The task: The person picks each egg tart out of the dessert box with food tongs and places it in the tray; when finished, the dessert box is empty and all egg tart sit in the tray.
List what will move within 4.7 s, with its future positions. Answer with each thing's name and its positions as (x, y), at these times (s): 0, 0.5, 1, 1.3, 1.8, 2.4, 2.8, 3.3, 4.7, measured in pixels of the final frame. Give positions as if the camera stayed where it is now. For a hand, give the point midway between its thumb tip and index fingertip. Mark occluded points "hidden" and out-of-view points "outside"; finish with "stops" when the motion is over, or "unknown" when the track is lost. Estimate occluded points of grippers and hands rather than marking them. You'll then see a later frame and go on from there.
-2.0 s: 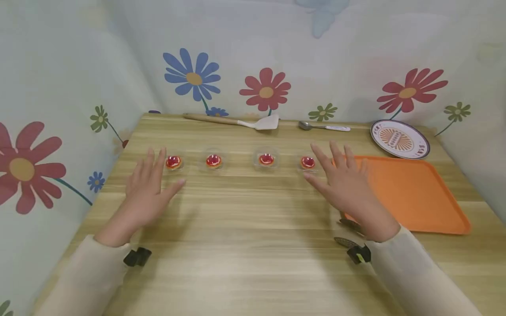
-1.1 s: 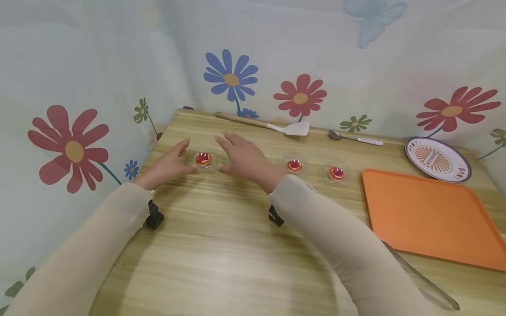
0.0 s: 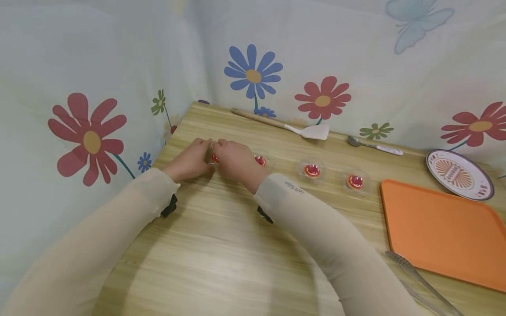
clear plastic dome lid: (214, 155) (213, 155) (213, 152) (214, 152) (214, 146) (203, 158) (197, 170) (194, 191) hidden
left hand: (209, 153) (209, 152) (208, 151) (207, 151) (201, 138) (190, 143) (187, 161) (184, 179) (226, 153)
right hand: (214, 154) (215, 158) (215, 158) (214, 153) (213, 144) (204, 143) (205, 165) (202, 182) (241, 155)

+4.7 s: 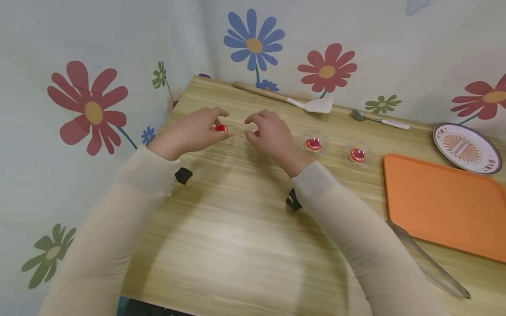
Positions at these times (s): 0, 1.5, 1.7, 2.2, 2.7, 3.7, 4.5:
clear plastic dome lid: hidden (261, 135) (261, 134) (261, 134) (262, 135) (264, 120) (263, 157)
left hand: (226, 128) (251, 136) (251, 136) (251, 139) (254, 140) (252, 116) (247, 142)
right hand: (241, 130) (257, 138) (258, 140) (258, 139) (258, 137) (263, 114) (269, 144)

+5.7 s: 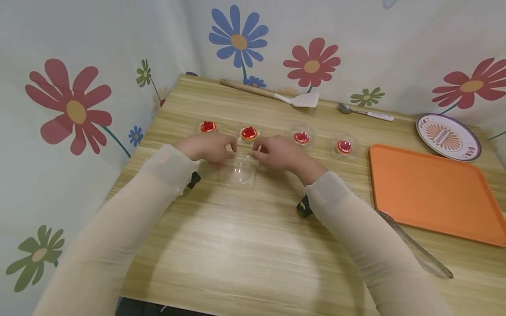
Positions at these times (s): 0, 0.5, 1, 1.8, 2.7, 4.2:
left hand: (230, 155) (264, 126) (291, 113) (296, 135) (293, 137) (298, 142)
right hand: (248, 156) (264, 135) (289, 136) (294, 134) (295, 137) (297, 139)

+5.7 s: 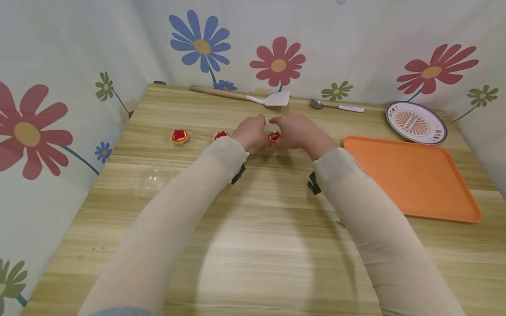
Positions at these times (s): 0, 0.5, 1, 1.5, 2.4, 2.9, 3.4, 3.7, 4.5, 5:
clear plastic dome lid: (273, 132) (272, 129) (271, 108) (280, 127) (272, 171) (269, 177) (274, 183) stops
left hand: (264, 137) (263, 132) (261, 111) (264, 120) (256, 160) (254, 164) (269, 149) (294, 123) (317, 136) (315, 142)
right hand: (266, 133) (265, 127) (264, 112) (281, 112) (273, 158) (270, 163) (278, 143) (297, 128) (316, 141) (316, 143)

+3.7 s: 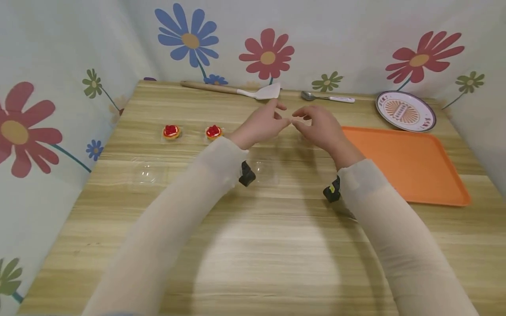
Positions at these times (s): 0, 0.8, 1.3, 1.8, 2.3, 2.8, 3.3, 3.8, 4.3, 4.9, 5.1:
clear plastic dome lid: hidden (315, 131) (315, 130) (314, 130) (313, 129) (314, 128) (316, 120) (319, 114) (319, 145) (310, 167) (310, 167)
left hand: (283, 115) (308, 128) (306, 134) (306, 134) (304, 135) (302, 132) (307, 115) (313, 106) (303, 131) (291, 155) (291, 158)
right hand: (287, 121) (306, 133) (307, 135) (308, 136) (309, 134) (305, 128) (312, 120) (320, 109) (319, 132) (313, 156) (311, 158)

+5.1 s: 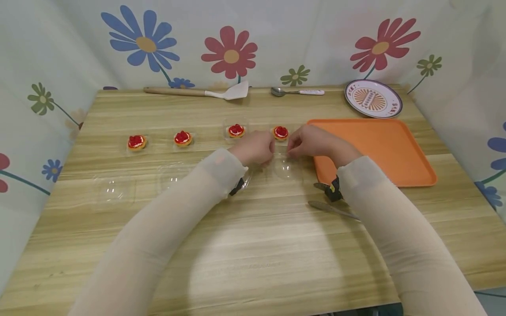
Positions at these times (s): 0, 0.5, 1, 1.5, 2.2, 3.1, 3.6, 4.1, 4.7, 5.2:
metal food tongs: (342, 206) (342, 206) (342, 206) (342, 206) (339, 206) (281, 172) (148, 124) (128, 121) (114, 126) (112, 127)
left hand: (263, 157) (267, 151) (274, 138) (265, 148) (139, 123) (127, 136) stops
right hand: (283, 155) (280, 151) (304, 162) (334, 204) (338, 213) (320, 184) (194, 132) (153, 128) (144, 132) (144, 132)

